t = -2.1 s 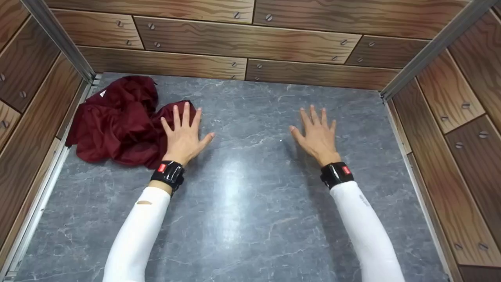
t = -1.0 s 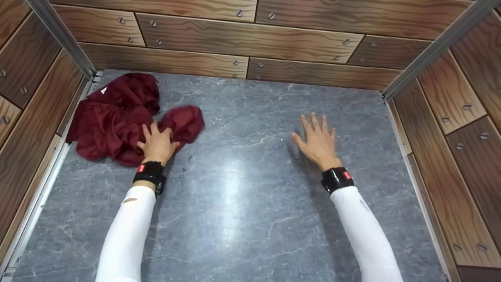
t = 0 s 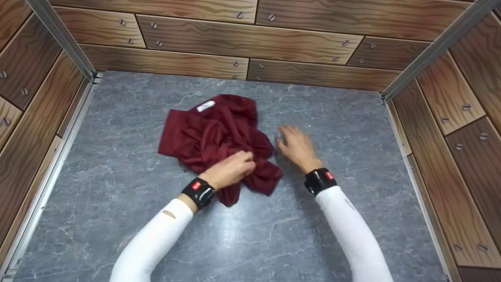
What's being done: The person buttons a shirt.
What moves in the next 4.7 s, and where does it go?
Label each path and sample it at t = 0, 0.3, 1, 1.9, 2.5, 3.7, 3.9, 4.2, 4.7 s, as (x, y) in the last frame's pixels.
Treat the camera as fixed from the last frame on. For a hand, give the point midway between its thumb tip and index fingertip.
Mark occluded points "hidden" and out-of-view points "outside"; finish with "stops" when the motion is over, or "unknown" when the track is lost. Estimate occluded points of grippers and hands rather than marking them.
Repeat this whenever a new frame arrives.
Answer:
maroon short-sleeved shirt: (220, 143) (233, 146) (238, 168) (240, 179) (243, 165) (242, 161) stops
left hand: (254, 175) (265, 185) (215, 133) (228, 145) (188, 126) (241, 136) (235, 132) (209, 133) (200, 137)
right hand: (284, 138) (270, 150) unknown

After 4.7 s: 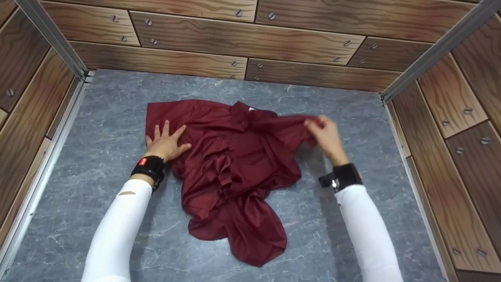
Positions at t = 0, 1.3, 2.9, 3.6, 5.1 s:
maroon short-sleeved shirt: (237, 167) (242, 156) (241, 156) (242, 158) (253, 166)
left hand: (197, 139) (219, 136) (259, 162) (243, 190) (200, 160)
right hand: (314, 128) (287, 125) (300, 138) (274, 171) (314, 149)

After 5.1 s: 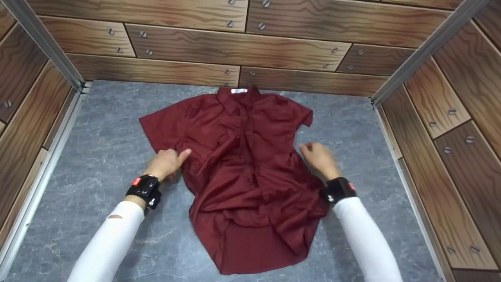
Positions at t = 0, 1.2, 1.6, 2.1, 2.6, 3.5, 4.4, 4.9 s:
left hand: (195, 166) (240, 146) (250, 160) (251, 181) (263, 167) (212, 159) (202, 155) (235, 161)
right hand: (307, 153) (263, 153) (271, 137) (251, 154) (285, 148) (311, 160) (317, 151) (272, 161)

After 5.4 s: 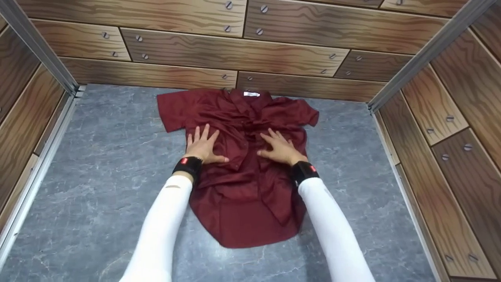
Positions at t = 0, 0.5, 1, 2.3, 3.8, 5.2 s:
maroon short-sleeved shirt: (246, 157) (245, 157) (246, 159) (246, 164) (249, 168) (247, 141)
left hand: (231, 149) (245, 164) (257, 186) (250, 175) (203, 165) (191, 131)
right hand: (268, 146) (270, 173) (275, 171) (262, 157) (313, 169) (332, 134)

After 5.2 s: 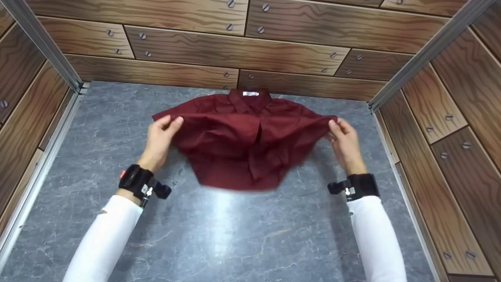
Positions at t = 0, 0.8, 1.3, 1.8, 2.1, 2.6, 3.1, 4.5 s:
maroon short-sleeved shirt: (247, 137) (247, 147) (248, 144) (247, 155) (247, 157) (249, 170) stops
left hand: (193, 127) (193, 162) (189, 157) (204, 161) (227, 171) (224, 163) (200, 152) (252, 131)
right hand: (332, 131) (323, 165) (326, 160) unknown

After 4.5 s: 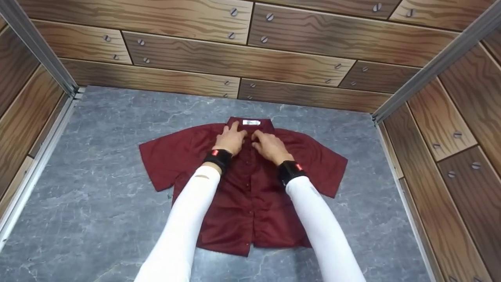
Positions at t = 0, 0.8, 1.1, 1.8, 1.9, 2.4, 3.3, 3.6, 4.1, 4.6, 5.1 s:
maroon short-sleeved shirt: (248, 185) (248, 182) (248, 182) (247, 193) (247, 194) stops
left hand: (252, 142) (239, 152) (221, 159) (217, 171) (217, 173) (237, 162) (246, 157) stops
right hand: (260, 145) (281, 150) (288, 163) (289, 174) unknown

